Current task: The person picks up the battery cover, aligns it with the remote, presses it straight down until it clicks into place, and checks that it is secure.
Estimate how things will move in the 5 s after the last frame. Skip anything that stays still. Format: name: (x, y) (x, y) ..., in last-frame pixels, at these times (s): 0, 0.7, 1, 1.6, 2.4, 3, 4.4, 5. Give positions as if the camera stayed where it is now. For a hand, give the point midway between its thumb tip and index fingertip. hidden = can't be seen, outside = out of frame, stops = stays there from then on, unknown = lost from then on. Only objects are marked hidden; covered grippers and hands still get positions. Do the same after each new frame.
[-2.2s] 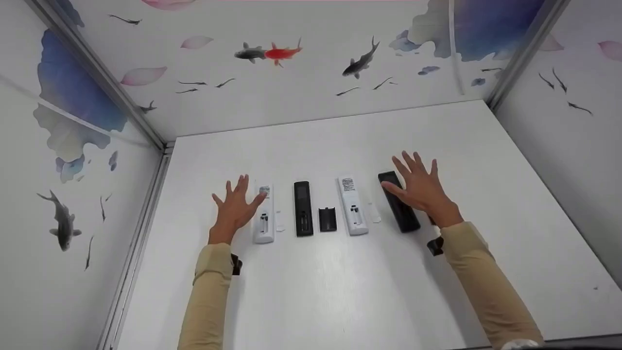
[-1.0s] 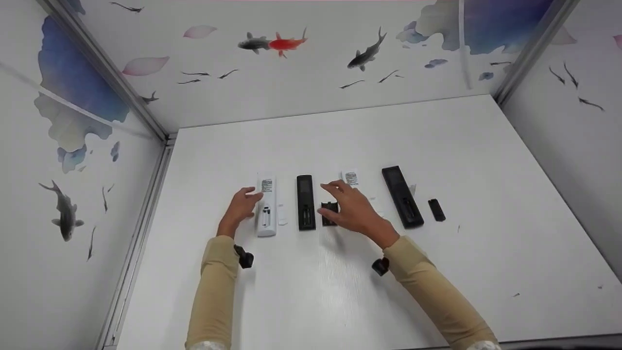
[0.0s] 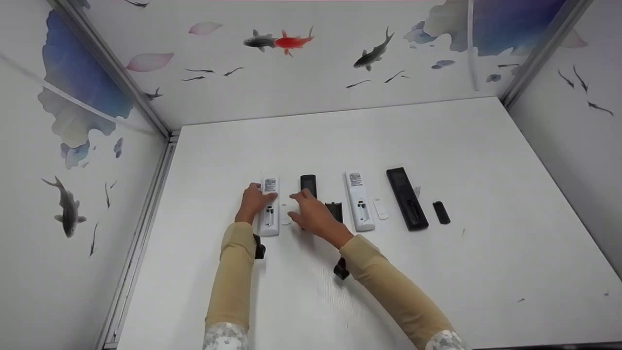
white battery cover: (286, 215) (283, 206) (281, 207) (281, 209) (284, 208) (288, 202) (268, 211) (269, 212)
right hand: (294, 206) (287, 209) (288, 211) (289, 214) (288, 210) (290, 202) (273, 207) (273, 207)

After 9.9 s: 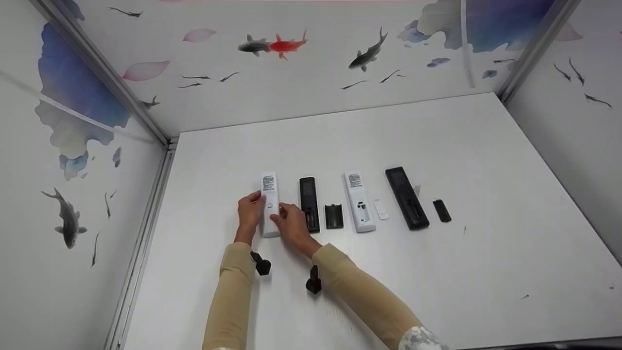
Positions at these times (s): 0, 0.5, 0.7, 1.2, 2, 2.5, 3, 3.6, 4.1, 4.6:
left hand: (268, 195) (268, 199) (268, 199) (270, 200) (283, 194) (295, 194) (306, 194) (311, 191) stops
right hand: (279, 212) (279, 213) (279, 213) (282, 215) (309, 205) (325, 208) (331, 212) stops

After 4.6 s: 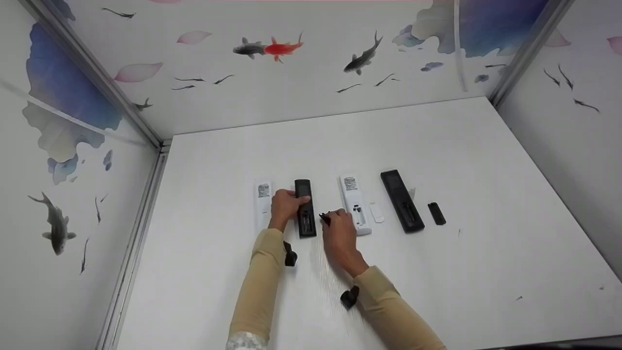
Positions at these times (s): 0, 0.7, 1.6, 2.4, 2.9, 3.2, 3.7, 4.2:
wide black battery cover: (325, 219) (328, 215) (316, 223) (313, 225) stops

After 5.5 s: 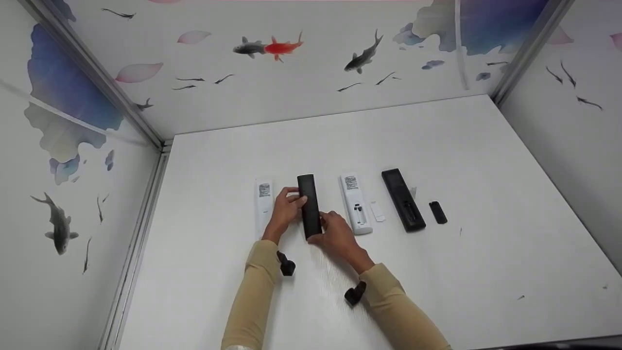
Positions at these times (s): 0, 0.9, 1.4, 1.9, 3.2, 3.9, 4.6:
right hand: (316, 229) (316, 225) (315, 228) (315, 233) (314, 228) (319, 229) (338, 216)

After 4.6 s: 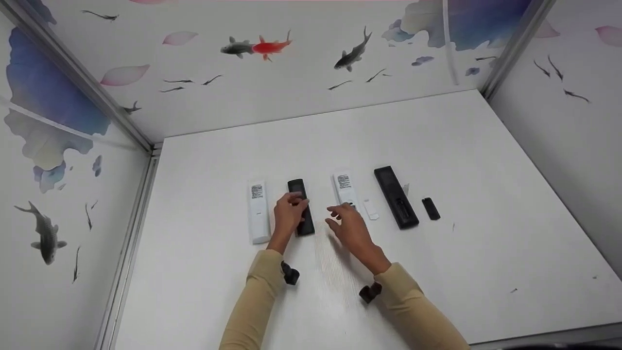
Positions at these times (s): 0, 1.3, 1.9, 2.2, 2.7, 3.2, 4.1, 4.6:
left hand: (310, 197) (340, 190) (344, 186) (348, 189) (348, 192) (350, 192) (347, 191) (346, 188)
right hand: (332, 216) (370, 207) (374, 210) (373, 209) (373, 208) (373, 214) (373, 207) (374, 200)

